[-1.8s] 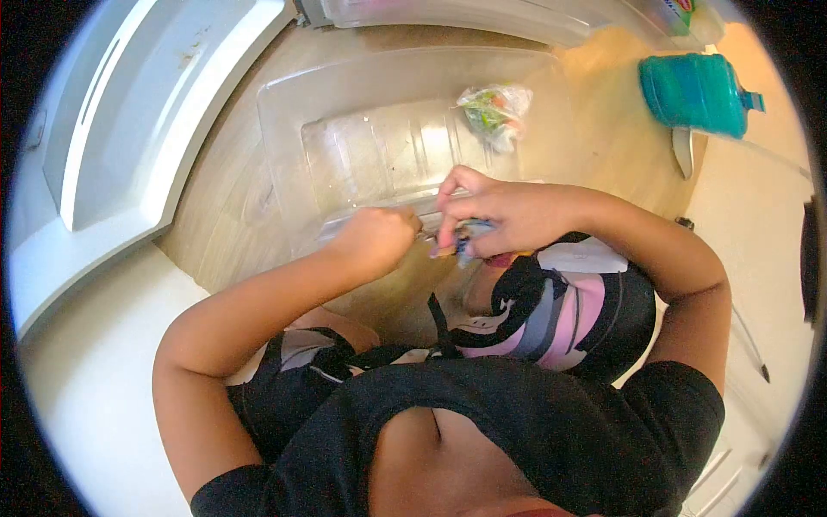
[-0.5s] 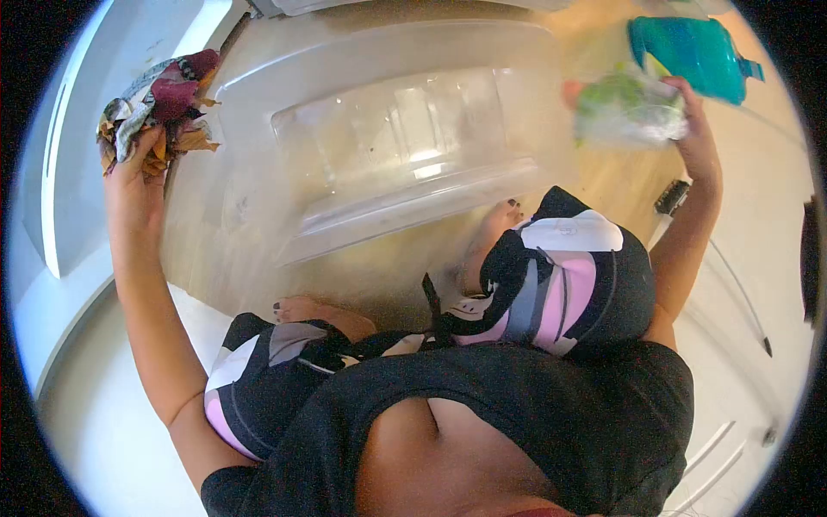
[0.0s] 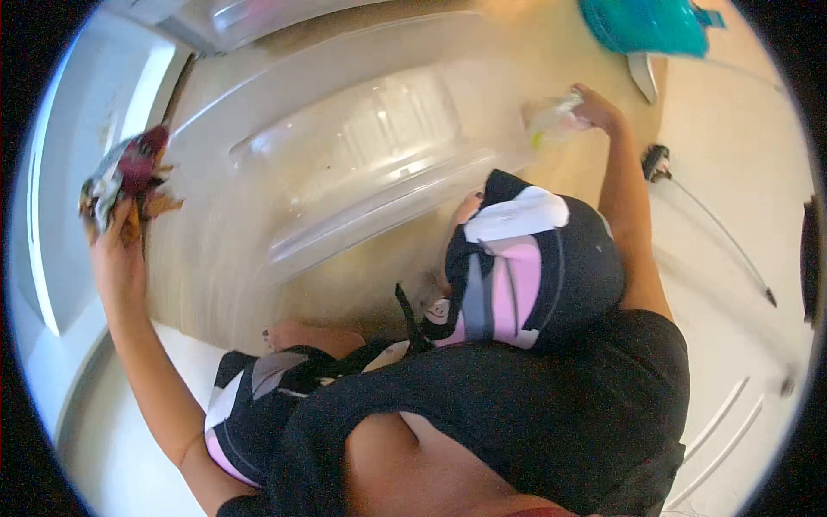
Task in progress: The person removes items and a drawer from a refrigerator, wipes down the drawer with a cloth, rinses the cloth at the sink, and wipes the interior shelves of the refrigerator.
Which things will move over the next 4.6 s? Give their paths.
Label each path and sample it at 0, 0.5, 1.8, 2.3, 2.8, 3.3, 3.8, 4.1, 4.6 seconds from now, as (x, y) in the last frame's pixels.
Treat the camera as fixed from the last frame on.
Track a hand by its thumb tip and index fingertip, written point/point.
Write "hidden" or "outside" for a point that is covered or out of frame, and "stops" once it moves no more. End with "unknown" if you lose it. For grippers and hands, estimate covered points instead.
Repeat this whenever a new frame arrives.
multicolored patterned cloth: (129, 181) (137, 177) (143, 166) (143, 169) (143, 168) (280, 30) hidden hidden hidden
small plastic bag of vegetables: (553, 119) (545, 116) (548, 115) (547, 114) (545, 112) (633, 92) hidden hidden hidden
left hand: (124, 200)/(109, 181) (130, 191)/(123, 174) (137, 182)/(130, 163) (138, 183)/(125, 164) (139, 181)/(123, 162) (271, 40)/(265, 8) unknown
right hand: (574, 113)/(567, 88) (570, 91)/(581, 83) (520, 149)/(533, 145) (546, 126)/(561, 115) (558, 112)/(563, 103) (673, 97)/(667, 84) unknown

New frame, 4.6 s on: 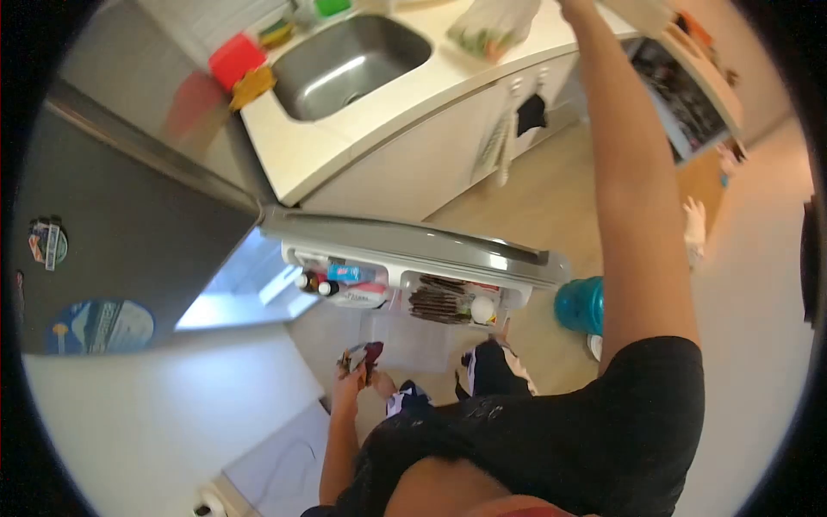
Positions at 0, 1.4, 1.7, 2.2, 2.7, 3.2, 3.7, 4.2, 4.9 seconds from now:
clear plastic fridge drawer: (413, 344) (413, 344) (413, 344) (385, 370) (428, 376) (437, 379) (440, 385) (445, 386) (428, 379)
multicolored patterned cloth: (360, 359) (408, 366) (396, 353) (401, 369) (451, 378) (465, 382) (467, 386) (474, 388) (423, 401)
left hand: (365, 365)/(360, 354) (387, 396)/(388, 392) (403, 412)/(407, 411) (358, 407)/(364, 407) (383, 387)/(394, 385) (411, 390)/(402, 387) (411, 393)/(405, 392) (403, 355)/(391, 347) (394, 384)/(401, 383)
right hand: outside (405, 373)/(407, 363) (395, 365)/(395, 355) (397, 370)/(397, 361) (449, 371)/(449, 368) (467, 371)/(462, 374) (468, 375)/(462, 379) (475, 375)/(471, 381) (416, 402)/(419, 398)

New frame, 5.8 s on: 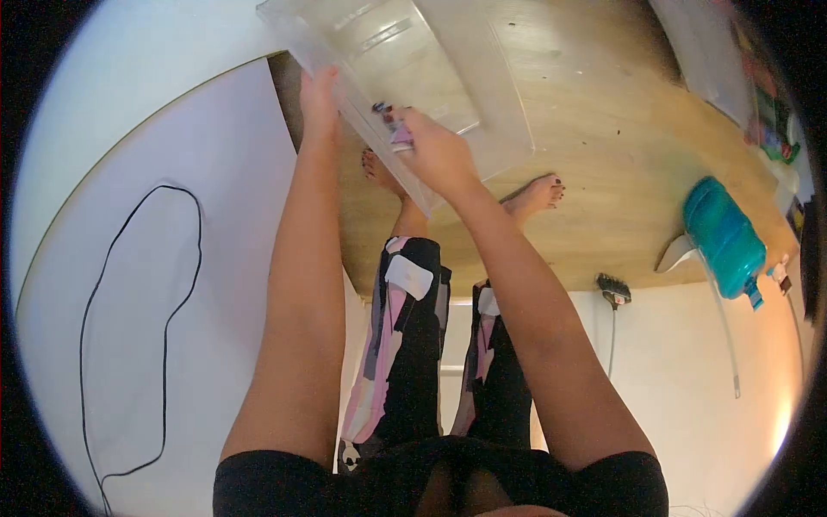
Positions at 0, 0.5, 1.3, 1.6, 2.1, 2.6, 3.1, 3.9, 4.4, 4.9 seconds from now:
clear plastic fridge drawer: (407, 75) (417, 99) (408, 92) (410, 88) (414, 91) (411, 98) (414, 101) (423, 103) (436, 122) (437, 125)
multicolored patterned cloth: (394, 125) (416, 78) (382, 48) (399, 55) (395, 24) (441, 70) (345, 44) (368, 89) (443, 178) (446, 164)
left hand: (332, 68)/(324, 61) (345, 78)/(339, 70) (340, 89)/(314, 66) (341, 87)/(314, 66) (343, 92)/(315, 71) (340, 90)/(313, 72) (342, 76)/(317, 65) (333, 75)/(317, 63) (337, 78)/(339, 72) (342, 74)/(321, 60)
right hand: (403, 142)/(400, 119) (465, 81)/(467, 57) (386, 57)/(371, 42) (402, 63)/(396, 41) (393, 31)/(380, 14) (444, 78)/(446, 63) (356, 62)/(353, 49) (371, 110)/(364, 99) (447, 182)/(442, 176) (444, 150)/(434, 141)

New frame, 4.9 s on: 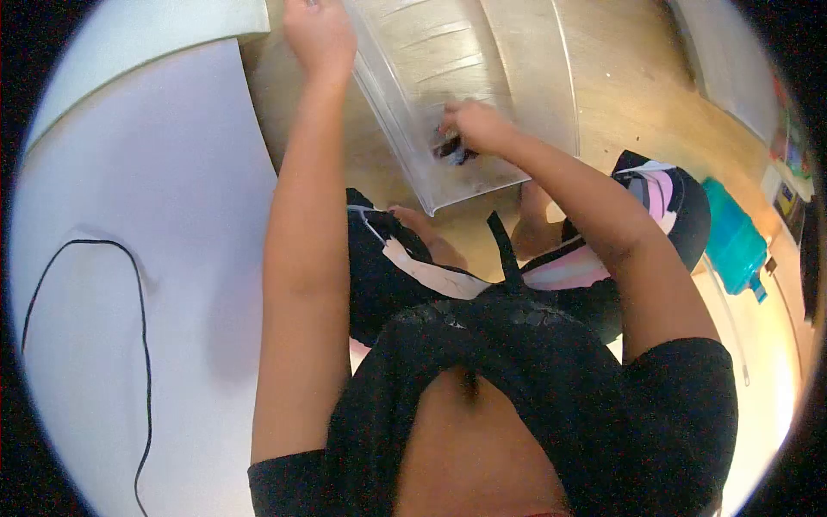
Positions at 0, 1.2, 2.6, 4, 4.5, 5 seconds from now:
clear plastic fridge drawer: (463, 71) (459, 90) (455, 53) (444, 18) (438, 10) (440, 8)
multicolored patterned cloth: (455, 142) (434, 187) outside outside outside outside
right hand: (451, 124)/(436, 112) (459, 195)/(437, 196) outside outside outside outside

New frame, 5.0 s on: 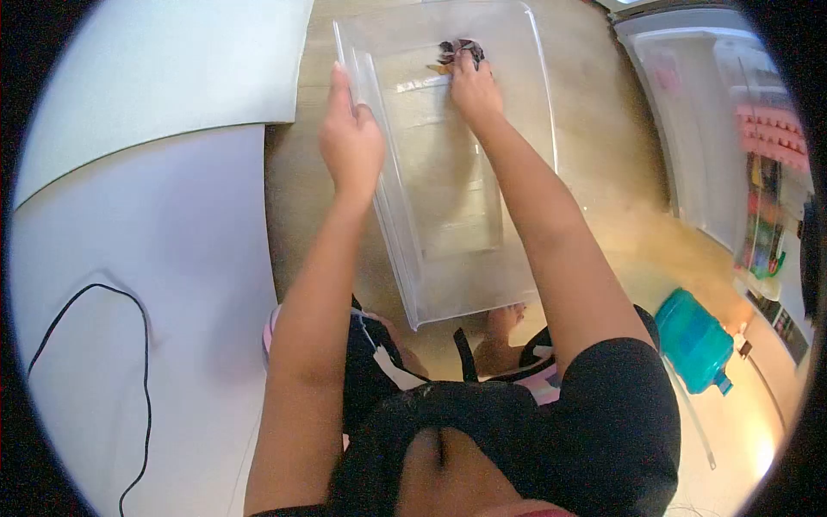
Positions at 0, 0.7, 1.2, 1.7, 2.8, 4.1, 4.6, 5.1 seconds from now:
clear plastic fridge drawer: (450, 158) (454, 163) (457, 167) (461, 176) (463, 200) (444, 137) (461, 145) (517, 131)
multicolored patterned cloth: (460, 57) (465, 94) (471, 117) (475, 151) (485, 234) (613, 203) (615, 169) (778, 235)
left hand: (358, 104)/(336, 65) (362, 106)/(340, 67) (364, 106)/(341, 71) (365, 101)/(341, 64) (356, 95)/(341, 56) (362, 111)/(349, 103) (360, 121)/(372, 118) (251, 162)/(314, 123)
right hand: (455, 77)/(450, 58) (465, 120)/(452, 92) (458, 146)/(449, 123) (468, 185)/(456, 156) (482, 253)/(475, 244) (629, 235)/(610, 204) (608, 173)/(602, 160) (766, 291)/(764, 215)

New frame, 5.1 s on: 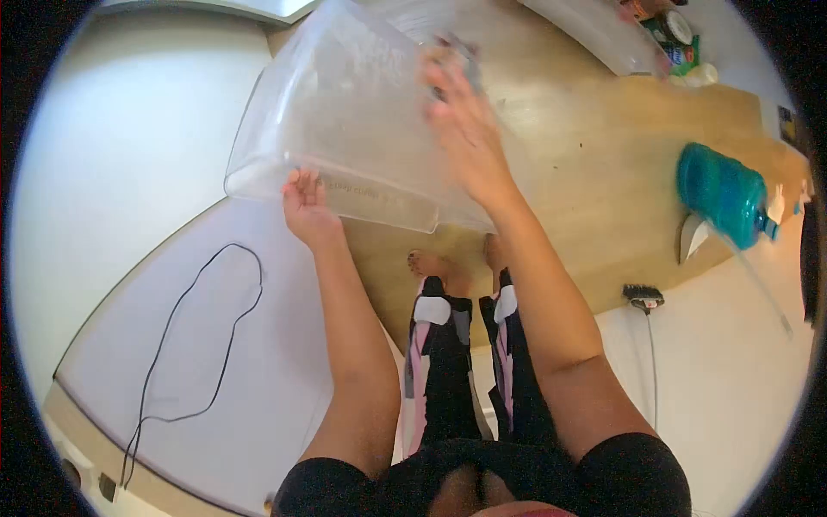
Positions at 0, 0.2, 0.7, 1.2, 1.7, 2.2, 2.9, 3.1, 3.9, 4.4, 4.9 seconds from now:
clear plastic fridge drawer: (362, 129) (367, 150) (446, 163) (563, 226) (507, 273) (436, 295) (423, 269) (438, 268) (472, 306) (478, 314) (461, 302)
multicolored patterned cloth: (455, 71) (492, 142) (495, 212) (507, 315) (551, 217) (546, 241) (549, 288) (532, 245) (647, 278) (585, 328) (668, 372)
left hand: (284, 188)/(296, 170) (276, 207)/(290, 189) (297, 257)/(342, 197) (340, 355)/(391, 268) (333, 399)/(406, 350) (217, 464)/(255, 447) (211, 436)/(233, 402) (218, 437)/(234, 423) (208, 487)/(224, 478) (248, 492)/(258, 461) (294, 500)/(365, 453)
right hand: (431, 115)/(435, 77) (468, 184)/(470, 134) (473, 268)/(454, 262) (411, 409)/(389, 317) (538, 244)/(553, 201) (560, 222)/(554, 225) (550, 294)/(548, 271) (557, 259)/(545, 246) (667, 295)/(651, 265) (619, 313)/(603, 291) (636, 421)/(673, 370)

